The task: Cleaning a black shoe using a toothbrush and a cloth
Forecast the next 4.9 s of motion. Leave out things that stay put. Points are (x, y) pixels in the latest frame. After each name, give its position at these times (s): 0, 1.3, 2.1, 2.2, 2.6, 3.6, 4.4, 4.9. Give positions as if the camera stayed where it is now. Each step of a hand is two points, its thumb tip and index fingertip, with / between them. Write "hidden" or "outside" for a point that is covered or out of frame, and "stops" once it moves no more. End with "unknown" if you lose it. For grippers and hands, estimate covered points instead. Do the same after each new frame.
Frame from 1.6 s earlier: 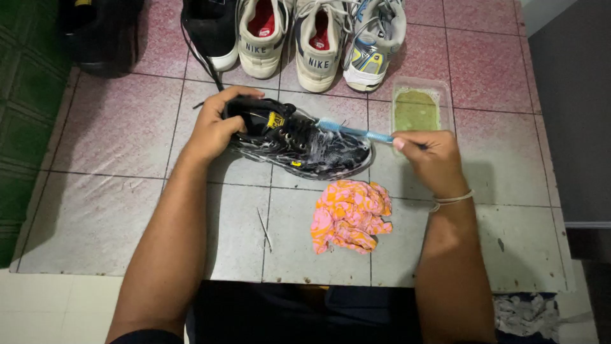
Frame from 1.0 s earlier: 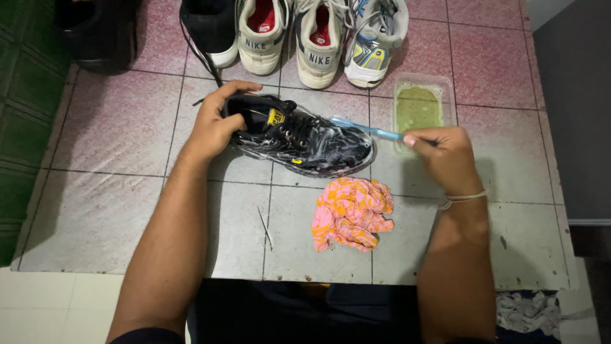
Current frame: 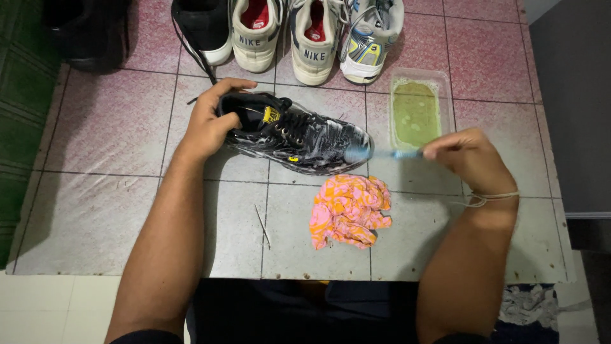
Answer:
blue toothbrush: (399, 154) (417, 149) (404, 154) (402, 151) (386, 161) (381, 130) (379, 133) (371, 157)
right hand: (428, 155)/(424, 151) (445, 148)/(442, 144) (427, 151)/(428, 146) (426, 148)/(425, 143) (408, 155)/(403, 151) (407, 136)/(400, 129) (406, 141)/(399, 131) (395, 161)/(385, 150)

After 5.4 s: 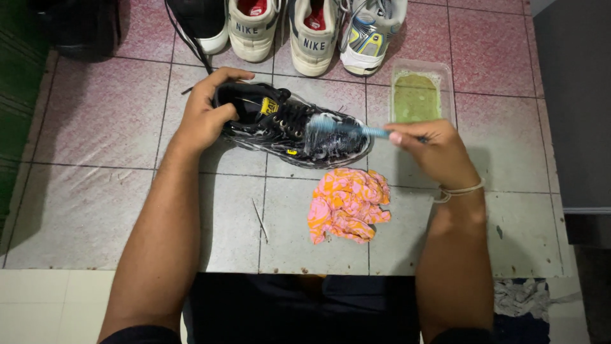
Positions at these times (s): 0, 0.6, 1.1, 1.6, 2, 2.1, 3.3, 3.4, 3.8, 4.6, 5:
blue toothbrush: (370, 131) (392, 127) (394, 141) (382, 138) (369, 159) (370, 158) (368, 145) (372, 134) (372, 140) (367, 149) (371, 151)
right hand: (392, 138)/(385, 127) (418, 136)/(413, 126) (423, 148)/(414, 140) (405, 144)/(399, 135) (390, 157)/(384, 151) (390, 158)/(382, 151) (389, 145)/(384, 137) (394, 136)/(392, 127) (394, 142)/(391, 135) (391, 148)/(383, 141) (394, 147)/(388, 138)

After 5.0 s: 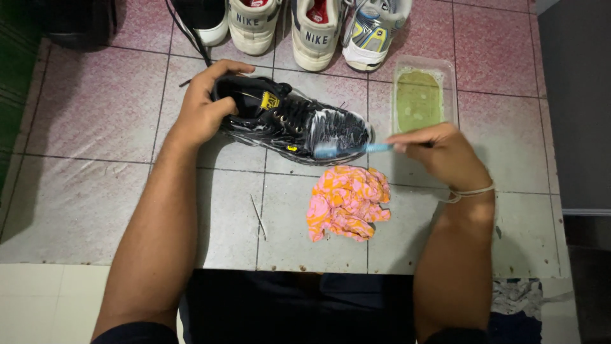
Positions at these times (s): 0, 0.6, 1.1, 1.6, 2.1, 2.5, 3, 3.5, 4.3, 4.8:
blue toothbrush: (372, 148) (380, 146) (393, 130) (396, 126) (391, 148) (406, 133) (390, 129) (369, 149) (396, 135) (394, 146)
right hand: (397, 144)/(390, 135) (403, 151)/(395, 141) (418, 135)/(415, 125) (421, 141)/(415, 132) (414, 148)/(409, 140) (430, 135)/(428, 128) (412, 134)/(411, 126) (390, 148)/(386, 142) (417, 137)/(417, 131) (417, 148)/(414, 139)

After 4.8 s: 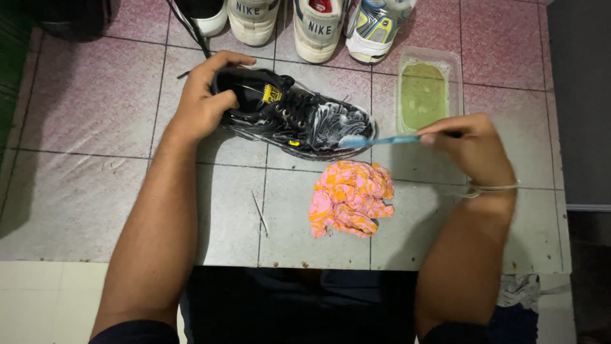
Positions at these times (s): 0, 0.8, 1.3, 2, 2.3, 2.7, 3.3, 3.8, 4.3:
blue toothbrush: (399, 140) (406, 140) (379, 145) (376, 144) (374, 142) (361, 148) (357, 141) (360, 146) (352, 142)
right hand: (422, 142)/(419, 133) (428, 137)/(426, 129) (398, 141)/(394, 137) (396, 141)/(393, 135) (393, 140)/(391, 133) (380, 144)/(376, 140) (379, 138)/(374, 134) (378, 142)/(376, 137) (373, 139)/(372, 136)

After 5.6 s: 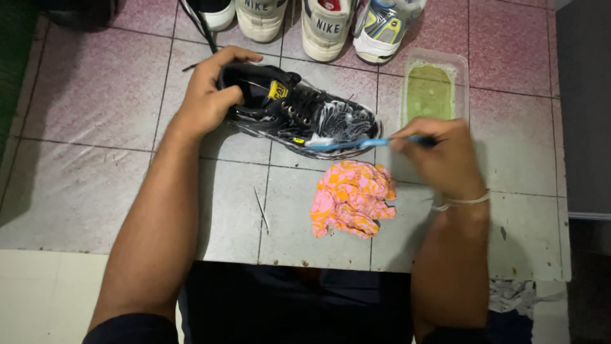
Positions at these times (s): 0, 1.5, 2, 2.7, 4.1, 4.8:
blue toothbrush: (372, 142) (425, 143) (437, 125) (421, 127) (411, 120) (411, 126)
right hand: (388, 142)/(392, 142) (445, 141)/(450, 139) (459, 126)/(463, 122) (441, 128)/(446, 123) (432, 125)/(438, 126) (431, 131)/(436, 130)

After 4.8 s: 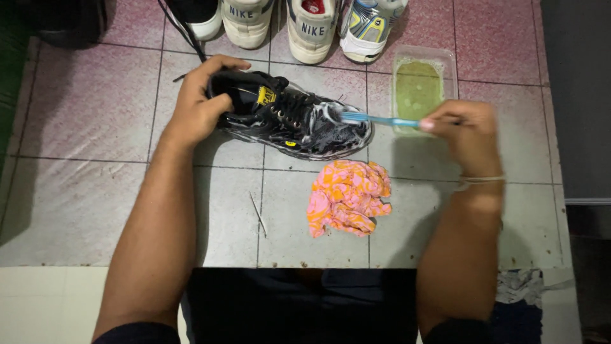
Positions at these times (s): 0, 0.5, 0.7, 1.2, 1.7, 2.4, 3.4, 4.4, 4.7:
blue toothbrush: (400, 122) (384, 130) (376, 129) (399, 114) (366, 141) (392, 128) (409, 130) (372, 147) (366, 145)
right hand: (420, 125)/(425, 125) (402, 131)/(407, 130) (394, 129)/(399, 130) (418, 119)/(424, 117) (382, 138)/(389, 143) (411, 128)/(417, 128) (426, 132)/(432, 129) (385, 143)/(393, 144) (380, 139)/(387, 141)

